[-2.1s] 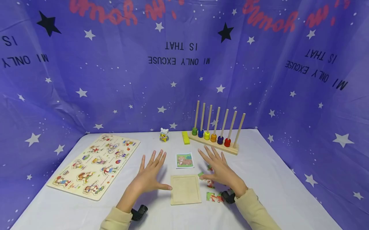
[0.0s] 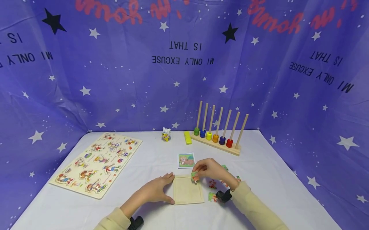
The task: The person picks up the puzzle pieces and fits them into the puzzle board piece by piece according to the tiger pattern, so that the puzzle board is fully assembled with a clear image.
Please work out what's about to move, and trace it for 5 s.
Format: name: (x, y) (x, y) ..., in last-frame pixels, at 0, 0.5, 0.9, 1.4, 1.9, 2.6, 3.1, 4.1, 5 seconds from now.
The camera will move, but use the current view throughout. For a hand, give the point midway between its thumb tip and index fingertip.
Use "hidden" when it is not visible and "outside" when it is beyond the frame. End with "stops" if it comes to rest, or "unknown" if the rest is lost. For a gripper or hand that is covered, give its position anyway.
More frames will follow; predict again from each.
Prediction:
green and orange corner puzzle piece: (195, 177) (186, 178) (182, 180) (179, 181) stops
right hand: (193, 175) (184, 176) (180, 177) (177, 179) (179, 182) (179, 183) (182, 180) (213, 167) (214, 168)

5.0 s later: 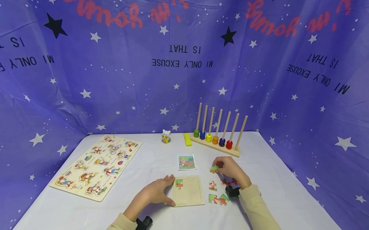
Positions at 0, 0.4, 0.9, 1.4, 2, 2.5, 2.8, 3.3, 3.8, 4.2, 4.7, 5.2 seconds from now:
green and orange edge puzzle piece: (214, 169) (213, 169) (205, 170) (197, 174) (189, 178) (186, 182) stops
right hand: (214, 169) (213, 168) (204, 168) (197, 173) (190, 177) (187, 180) (186, 181) (185, 181) (186, 183) (186, 184) (190, 180) (201, 172)

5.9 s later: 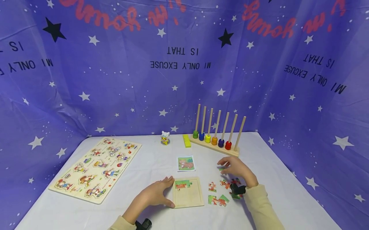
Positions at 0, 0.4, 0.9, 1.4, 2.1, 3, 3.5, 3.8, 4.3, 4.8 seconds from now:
green and blue corner puzzle piece: (222, 170) (223, 170) (223, 170) (222, 167) (212, 167) (198, 176) (195, 181) (193, 183) stops
right hand: (219, 169) (223, 172) (223, 173) (221, 167) (211, 167) (196, 176) (193, 180) (191, 182) stops

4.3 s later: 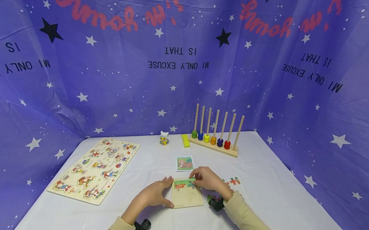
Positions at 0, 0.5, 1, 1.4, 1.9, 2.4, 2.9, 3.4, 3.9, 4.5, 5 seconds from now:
right hand: (190, 182) (190, 183) (190, 185) (190, 186) (194, 179) (204, 183) (208, 189) (209, 188) (210, 187) (210, 186) (206, 183)

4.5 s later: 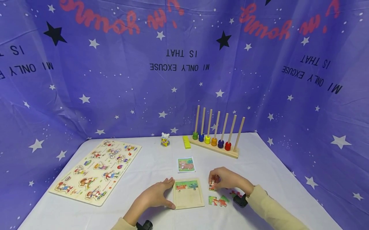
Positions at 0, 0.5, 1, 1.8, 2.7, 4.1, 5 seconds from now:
orange and white tiger face puzzle piece: (212, 186) (207, 185) (198, 185) (186, 190) (180, 191) stops
right hand: (211, 187) (207, 184) (198, 184) (185, 190) (180, 192) (178, 194) (177, 194)

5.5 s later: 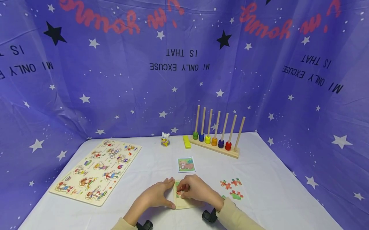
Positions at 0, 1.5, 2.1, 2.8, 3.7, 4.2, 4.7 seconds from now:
orange tiger body puzzle piece: (225, 185) (225, 185) (225, 184) (225, 182) (225, 182) (221, 182) (208, 182)
right hand: (178, 195) (192, 186) (210, 183) (223, 185) (225, 185) (220, 180) (207, 179)

